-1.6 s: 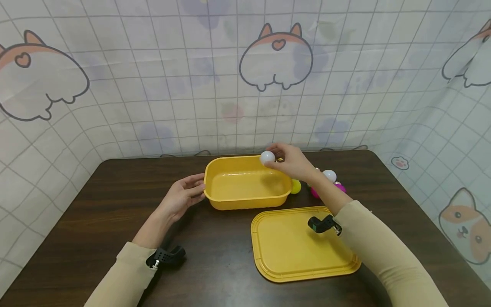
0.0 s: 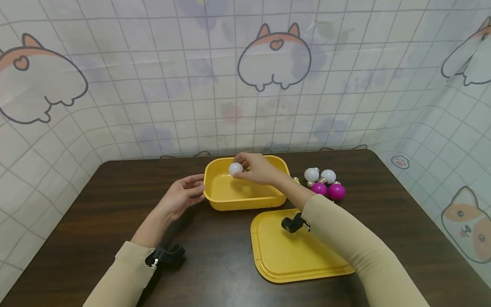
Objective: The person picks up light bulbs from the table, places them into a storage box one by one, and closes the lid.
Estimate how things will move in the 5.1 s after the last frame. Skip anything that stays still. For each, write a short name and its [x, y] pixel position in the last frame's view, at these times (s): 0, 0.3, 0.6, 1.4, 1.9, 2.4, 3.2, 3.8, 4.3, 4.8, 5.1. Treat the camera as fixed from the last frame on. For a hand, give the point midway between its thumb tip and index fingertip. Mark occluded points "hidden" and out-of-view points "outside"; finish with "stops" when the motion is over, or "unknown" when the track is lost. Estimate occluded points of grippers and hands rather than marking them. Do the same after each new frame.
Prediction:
white light bulb: [236, 170] [233, 171] [231, 172] [227, 176] [224, 181] stops
right hand: [233, 170] [231, 170] [228, 172] [224, 174] [225, 173] [230, 170] [243, 167] [263, 166] [286, 164] [305, 161] [319, 163]

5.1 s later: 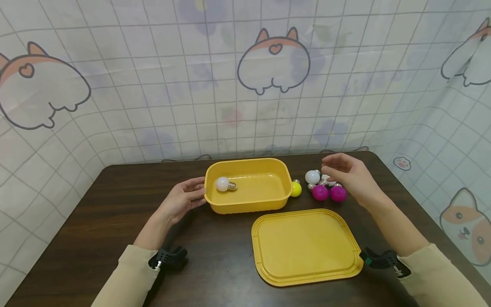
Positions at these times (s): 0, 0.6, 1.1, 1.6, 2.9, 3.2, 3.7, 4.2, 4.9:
magenta light bulb: [338, 194] [338, 194] [338, 194] [337, 193] [340, 194] [343, 193] [347, 187] [343, 180] [326, 171]
right hand: [319, 165] [335, 172] [336, 179] [332, 185] [333, 190] [336, 188] [338, 182] [335, 175] [318, 168]

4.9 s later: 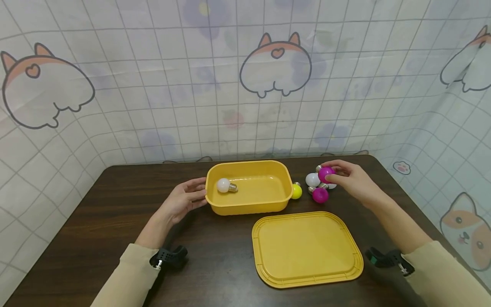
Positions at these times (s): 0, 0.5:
magenta light bulb: [326, 174] [315, 170]
right hand: [318, 171] [308, 168]

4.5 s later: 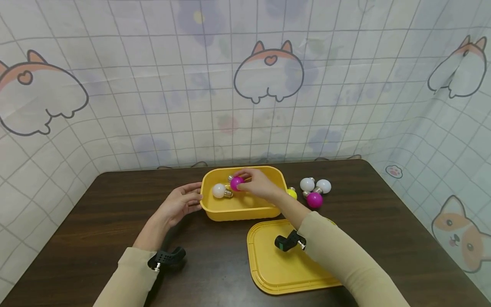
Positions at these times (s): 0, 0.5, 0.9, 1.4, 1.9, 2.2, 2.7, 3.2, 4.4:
right hand: [235, 180] [232, 183] [233, 184] [237, 180] [243, 178] [251, 176] [263, 175] [276, 174] [310, 174]

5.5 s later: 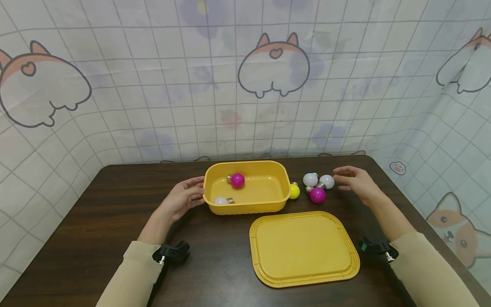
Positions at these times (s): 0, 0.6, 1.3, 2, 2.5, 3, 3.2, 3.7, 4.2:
white light bulb: [326, 182] [326, 182] [326, 181] [327, 181] [330, 181] [331, 178] [331, 176] [328, 171] [322, 169]
right hand: [329, 173] [324, 175] [320, 178] [321, 179] [324, 178] [325, 175] [325, 174] [323, 170] [317, 167]

